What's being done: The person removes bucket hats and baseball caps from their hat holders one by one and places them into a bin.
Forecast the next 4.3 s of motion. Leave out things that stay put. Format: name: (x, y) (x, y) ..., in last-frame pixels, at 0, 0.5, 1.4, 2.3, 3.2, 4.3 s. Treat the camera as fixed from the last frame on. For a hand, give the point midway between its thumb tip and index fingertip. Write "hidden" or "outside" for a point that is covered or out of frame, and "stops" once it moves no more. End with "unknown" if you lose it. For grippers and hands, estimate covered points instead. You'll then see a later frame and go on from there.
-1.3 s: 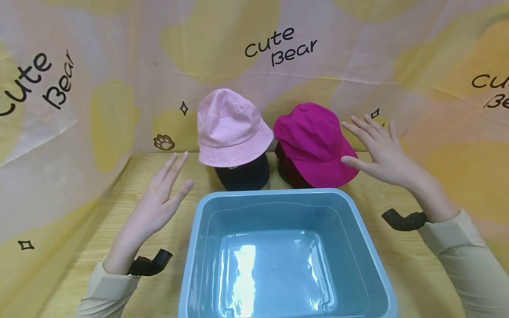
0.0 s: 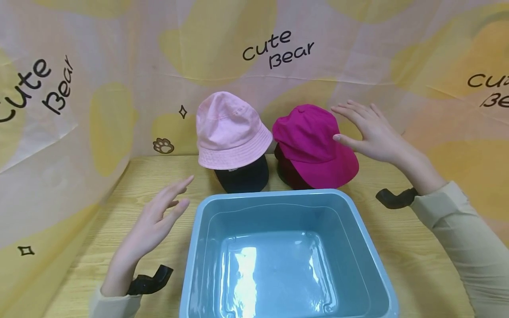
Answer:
left hand: (186, 190) (185, 195) (189, 206) (198, 211) stops
right hand: (331, 122) (328, 118) (314, 113) (304, 108) (297, 114) (297, 114)

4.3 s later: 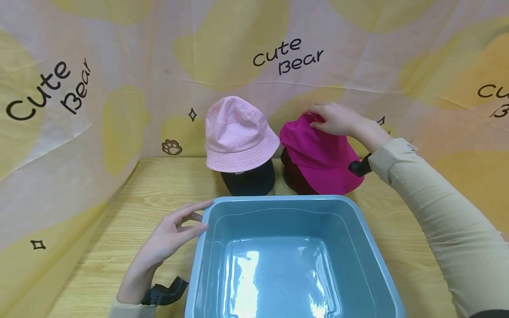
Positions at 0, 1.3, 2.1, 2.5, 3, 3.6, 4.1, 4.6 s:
magenta baseball cap: (321, 154) (321, 151) (323, 149) (323, 148) (325, 147) (328, 137) (329, 134) (330, 132)
right hand: (305, 120) (319, 111) (330, 109) (337, 109) (344, 109) (347, 99) (353, 94) (355, 89)

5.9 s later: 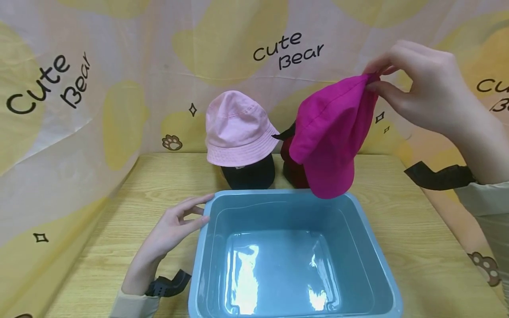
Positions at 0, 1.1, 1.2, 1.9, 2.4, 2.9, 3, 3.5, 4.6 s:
magenta baseball cap: (333, 133) (327, 161) (328, 161) (337, 174) (338, 190) (330, 205) (328, 208) (327, 223) (310, 237)
light blue plastic bin: (289, 256) (288, 254) (289, 254) (285, 249) (283, 247) stops
left hand: (208, 207) (208, 205) (208, 204) (204, 201) (203, 199) stops
right hand: (367, 79) (372, 113) (369, 111) (374, 128) (375, 144) (371, 166) (367, 169) (355, 191) (328, 211)

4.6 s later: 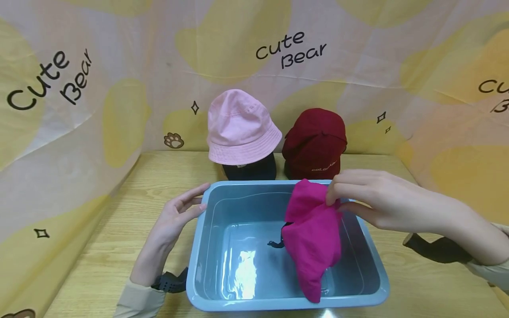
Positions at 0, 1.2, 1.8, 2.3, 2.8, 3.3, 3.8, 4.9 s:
magenta baseball cap: (313, 237) (308, 239) (296, 252) (287, 261) (284, 265) (282, 266) (282, 263) (284, 259)
right hand: (332, 211) (332, 219) (299, 219) (273, 230) (262, 237) (256, 239) (259, 232) (280, 201)

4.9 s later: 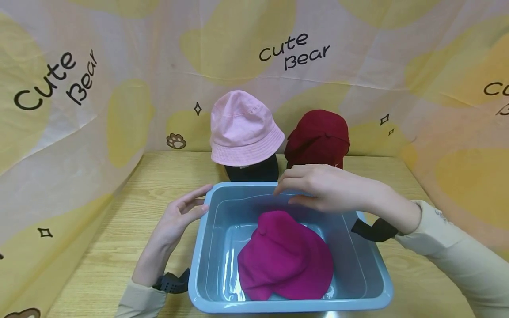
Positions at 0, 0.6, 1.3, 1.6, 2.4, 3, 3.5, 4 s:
right hand: (282, 202) (296, 183) (305, 169) (309, 164) (318, 151) (324, 139) (324, 135) (324, 135)

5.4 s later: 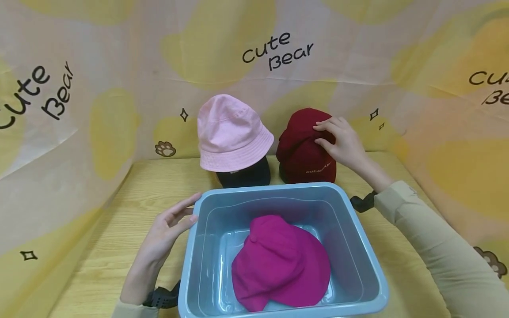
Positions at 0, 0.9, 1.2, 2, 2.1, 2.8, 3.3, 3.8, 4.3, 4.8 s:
dark red baseball cap: (306, 147) (304, 145) (304, 145) (305, 142) (305, 142) (306, 138) (309, 132) (315, 132) (308, 130) (305, 130)
right hand: (312, 135) (316, 127) (317, 121) (318, 108) (317, 106) (319, 96) (325, 90) (333, 88) (336, 81) (337, 81)

